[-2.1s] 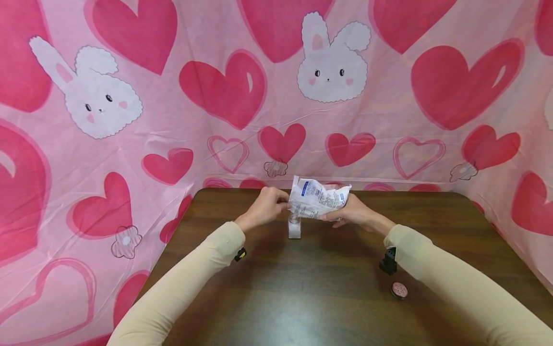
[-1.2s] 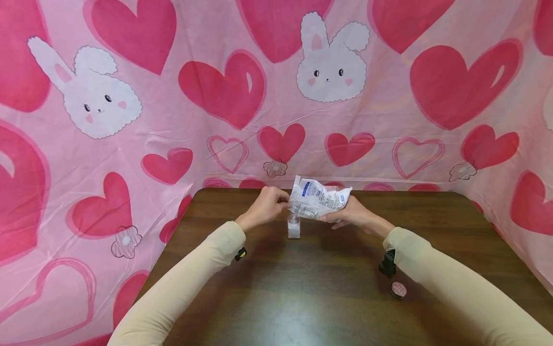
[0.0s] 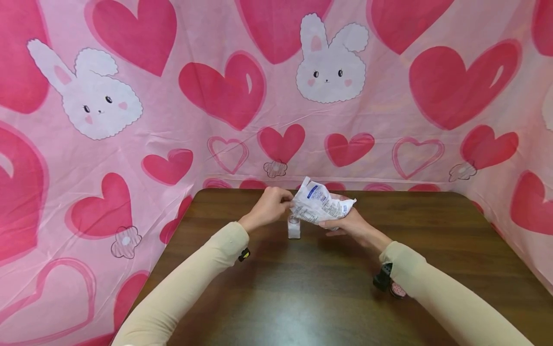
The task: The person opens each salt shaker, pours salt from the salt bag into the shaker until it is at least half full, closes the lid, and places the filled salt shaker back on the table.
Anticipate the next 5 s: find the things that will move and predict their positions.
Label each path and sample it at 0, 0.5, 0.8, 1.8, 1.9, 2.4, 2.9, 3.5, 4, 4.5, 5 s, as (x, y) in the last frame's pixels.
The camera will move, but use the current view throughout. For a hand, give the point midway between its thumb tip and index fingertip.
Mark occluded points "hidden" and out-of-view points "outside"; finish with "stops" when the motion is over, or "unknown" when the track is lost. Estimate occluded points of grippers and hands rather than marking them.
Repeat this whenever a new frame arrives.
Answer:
white salt bag with blue label: (321, 205) (322, 206) (323, 207) (326, 211) (327, 210) (334, 212) (338, 217) (339, 224) (343, 223) (343, 226) (346, 229)
left hand: (295, 205) (296, 205) (299, 204) (306, 198) (308, 198) (318, 195) (326, 198) (333, 201) (337, 201) (342, 202) (346, 203)
right hand: (323, 211) (324, 212) (325, 214) (329, 218) (330, 219) (332, 227) (342, 230) (347, 237) (349, 235) (356, 227) (356, 230)

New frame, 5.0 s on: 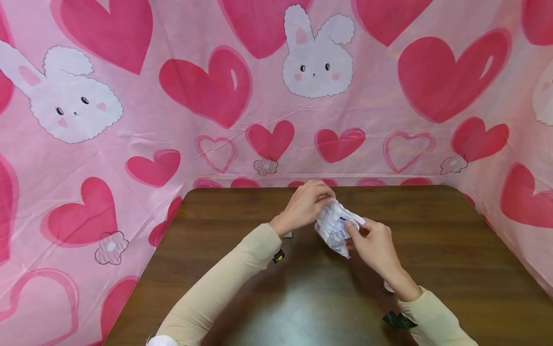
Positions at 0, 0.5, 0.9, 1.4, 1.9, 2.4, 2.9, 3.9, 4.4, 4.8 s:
white salt bag with blue label: (336, 227) (341, 226) (346, 220) (352, 217) (366, 215) (377, 216) (381, 218) (386, 219) stops
left hand: (336, 200) (342, 198) (336, 208) (355, 220) (369, 221) (377, 222) (377, 227) (380, 233) stops
right hand: (346, 228) (350, 223) (355, 217) (362, 216) (379, 217) (389, 222) (395, 226) (404, 220) (410, 222) (412, 220)

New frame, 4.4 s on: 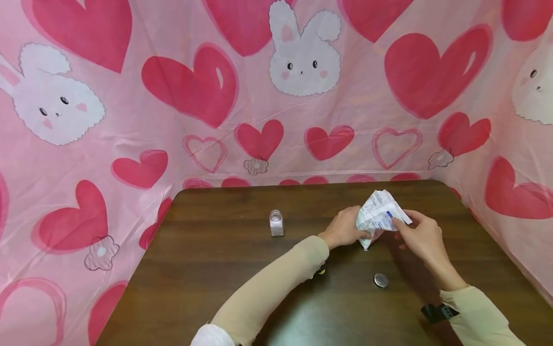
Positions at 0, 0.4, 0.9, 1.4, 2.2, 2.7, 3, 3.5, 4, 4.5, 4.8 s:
left hand: (371, 227) (371, 228) (370, 227) (369, 222) (361, 224) (315, 248) (293, 250) (263, 239) (267, 224) (276, 223) (276, 224)
right hand: (399, 217) (400, 215) (403, 215) (406, 214) (404, 209) (378, 244) (377, 257) (378, 268) (376, 276) (375, 282) (375, 282)

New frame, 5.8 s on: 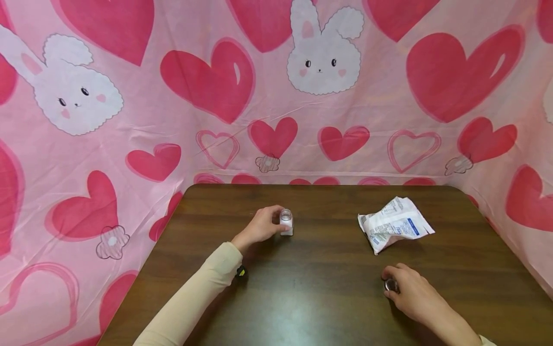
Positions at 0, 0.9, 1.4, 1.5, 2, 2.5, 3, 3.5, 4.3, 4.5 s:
round metal shaker lid: (391, 284) (380, 269) (368, 255) (365, 253) (352, 241) (335, 233) (320, 225) (305, 219) (295, 213) (292, 212)
right hand: (385, 291) (375, 276) (364, 262) (361, 259) (348, 245) (330, 236) (315, 228) (300, 223) (290, 217) (287, 216)

